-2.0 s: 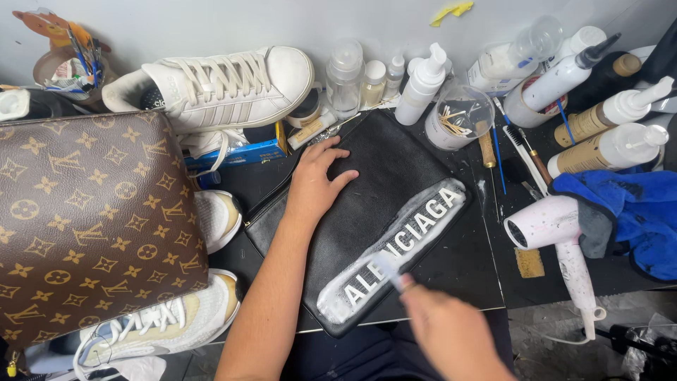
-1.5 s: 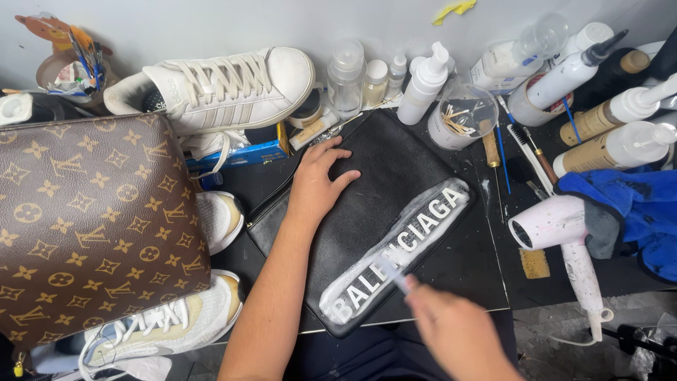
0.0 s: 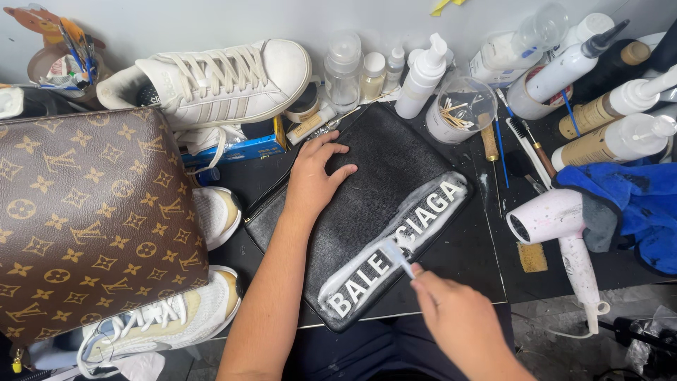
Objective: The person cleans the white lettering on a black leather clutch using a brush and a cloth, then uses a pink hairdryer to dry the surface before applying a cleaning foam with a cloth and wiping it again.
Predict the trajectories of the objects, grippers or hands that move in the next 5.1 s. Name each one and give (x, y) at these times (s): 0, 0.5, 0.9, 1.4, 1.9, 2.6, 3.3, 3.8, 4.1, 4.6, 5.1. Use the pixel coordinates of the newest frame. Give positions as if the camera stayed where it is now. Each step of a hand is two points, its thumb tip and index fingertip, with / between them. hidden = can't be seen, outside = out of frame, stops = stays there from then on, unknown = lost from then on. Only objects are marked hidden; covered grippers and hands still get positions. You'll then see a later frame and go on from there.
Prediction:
pale blue toothbrush: (411, 274) (426, 264) (415, 268) (427, 258) (400, 280) (424, 261) (452, 227) (357, 325) (451, 233) (398, 278) (475, 218)
right hand: (414, 295)/(408, 279) (424, 281)/(421, 270) (416, 284)/(413, 272) (428, 276)/(425, 263) (405, 293)/(402, 281) (428, 273)/(422, 258) (454, 237)/(456, 232) (369, 334)/(361, 316) (450, 245)/(451, 240) (406, 292)/(401, 277) (474, 227)/(475, 219)

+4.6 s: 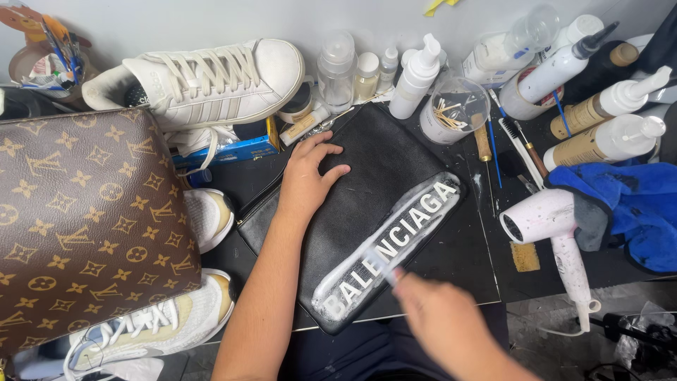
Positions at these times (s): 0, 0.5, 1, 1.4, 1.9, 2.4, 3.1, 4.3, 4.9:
black Balenciaga leather clutch: (353, 213) (353, 213) (353, 213) (352, 214) (353, 214) (352, 214) (352, 228) stops
pale blue toothbrush: (392, 279) (474, 220) (366, 307) (409, 266) (387, 283) (457, 216) (463, 151) (418, 146) (418, 146)
blue and gray microfiber cloth: (618, 206) (618, 206) (618, 206) (618, 206) (618, 206) (618, 206) (618, 206) (618, 206) (664, 206)
left hand: (348, 172)/(338, 150) (349, 173)/(338, 151) (347, 171)/(337, 150) (347, 172)/(338, 151) (348, 173)/(338, 151) (349, 173)/(339, 151) (333, 185)/(318, 145) (330, 176)/(320, 144) (331, 174)/(321, 143)
right hand: (400, 293)/(394, 278) (467, 228)/(468, 220) (375, 323)/(369, 302) (415, 281)/(414, 272) (396, 298)/(395, 288) (454, 227)/(457, 221) (471, 168)/(473, 161) (662, 223)/(674, 215) (666, 224)/outside

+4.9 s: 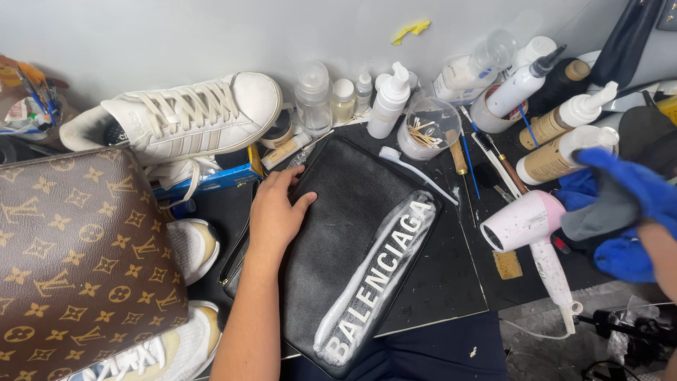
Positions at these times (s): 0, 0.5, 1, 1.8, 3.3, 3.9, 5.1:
blue and gray microfiber cloth: (624, 206) (420, 205) (412, 204) (365, 275) (334, 355) (373, 282) (341, 317)
right hand: (631, 222)/(649, 196) (437, 216)/(440, 186) (404, 232)/(408, 211) (363, 324)/(367, 280) outside (363, 304)/(359, 279) (321, 344)/(316, 317)

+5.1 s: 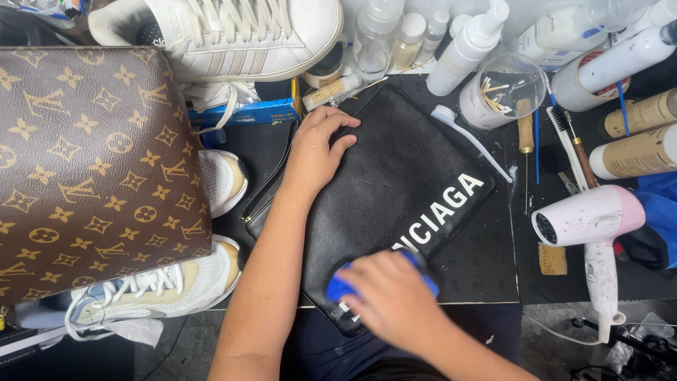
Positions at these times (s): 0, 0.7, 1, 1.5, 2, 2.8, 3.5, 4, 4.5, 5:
blue and gray microfiber cloth: (376, 280) (475, 287) (474, 298) (544, 340) (526, 347) (495, 212) (451, 298) (485, 270) (491, 268) (514, 261)
left hand: (356, 141)/(355, 122) (451, 254)/(445, 239) (468, 281)/(468, 276) (470, 325)/(466, 311) (540, 319)/(548, 297) (364, 232)/(354, 204) (341, 228)/(339, 201) (341, 231)/(342, 203) (340, 228)/(346, 203) (335, 230)/(345, 207)
right hand: (346, 302)/(344, 274) (468, 295)/(485, 256) (470, 297)/(487, 250) (642, 301)/(610, 306) (505, 291)/(476, 259) (486, 221)/(507, 185) (376, 359)/(351, 328) (404, 296)/(401, 257) (399, 296)/(412, 243) (434, 267)/(450, 234)

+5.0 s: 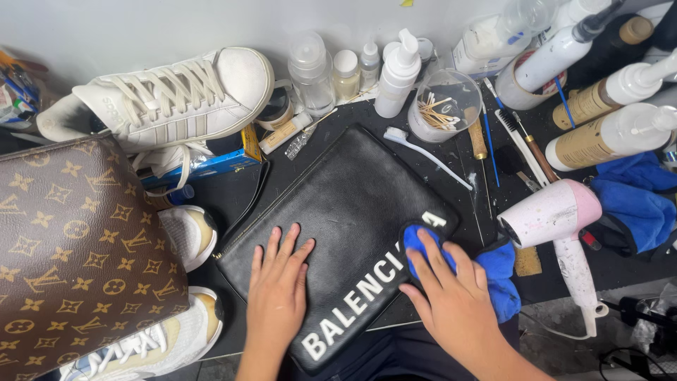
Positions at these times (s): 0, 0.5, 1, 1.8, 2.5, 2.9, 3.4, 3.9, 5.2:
black Balenciaga leather clutch: (336, 243) (336, 239) (336, 234) (337, 237) (335, 238) (350, 236) (349, 228) (337, 228) (341, 220)
blue and gray microfiber cloth: (478, 271) (488, 269) (488, 270) (472, 291) (467, 293) (467, 302) (462, 305) (452, 300) (517, 134)
left hand: (303, 266)/(309, 242) (359, 248)/(363, 218) (396, 223)/(394, 200) (377, 213)/(393, 203) (306, 307)/(235, 281) (275, 299)/(240, 276) (252, 296)/(238, 282) (264, 295)/(259, 279) (354, 324)/(288, 274)
right hand: (404, 289)/(413, 254) (426, 252)/(423, 229) (426, 272)/(419, 245) (467, 266)/(467, 255) (432, 258)/(436, 238) (466, 265)/(460, 230) (474, 270)/(462, 235) (466, 291)/(476, 254) (557, 277)/(584, 247)

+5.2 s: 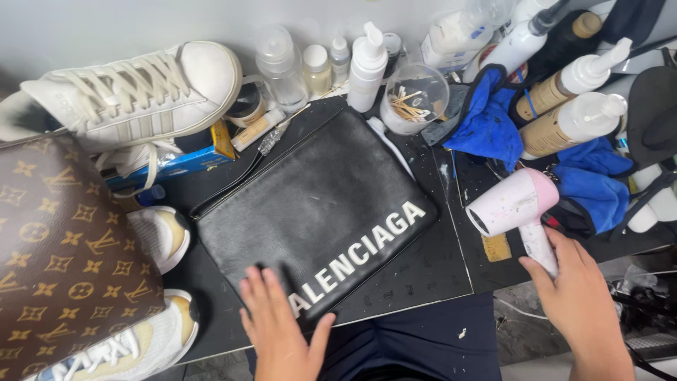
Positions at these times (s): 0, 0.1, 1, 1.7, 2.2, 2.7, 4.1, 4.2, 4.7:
pink hairdryer: (523, 210) (525, 209) (357, 243) (497, 226) (432, 241) (414, 268) (339, 294) (355, 288) (437, 243)
left hand: (333, 317)/(265, 271) (338, 324)/(280, 269) (359, 227)/(367, 211) (349, 254)/(332, 211) (354, 312)/(315, 240) (339, 318)/(325, 270) (300, 351)/(276, 298) (303, 352)/(291, 321) (359, 344)/(338, 262)
right hand: (525, 261)/(549, 231) (538, 256)/(555, 227) (405, 269)/(399, 229) (473, 261)/(485, 234) (419, 271)/(431, 243) (405, 299)/(407, 276) (343, 331)/(343, 317) (353, 324)/(350, 302) (430, 280)/(434, 256)

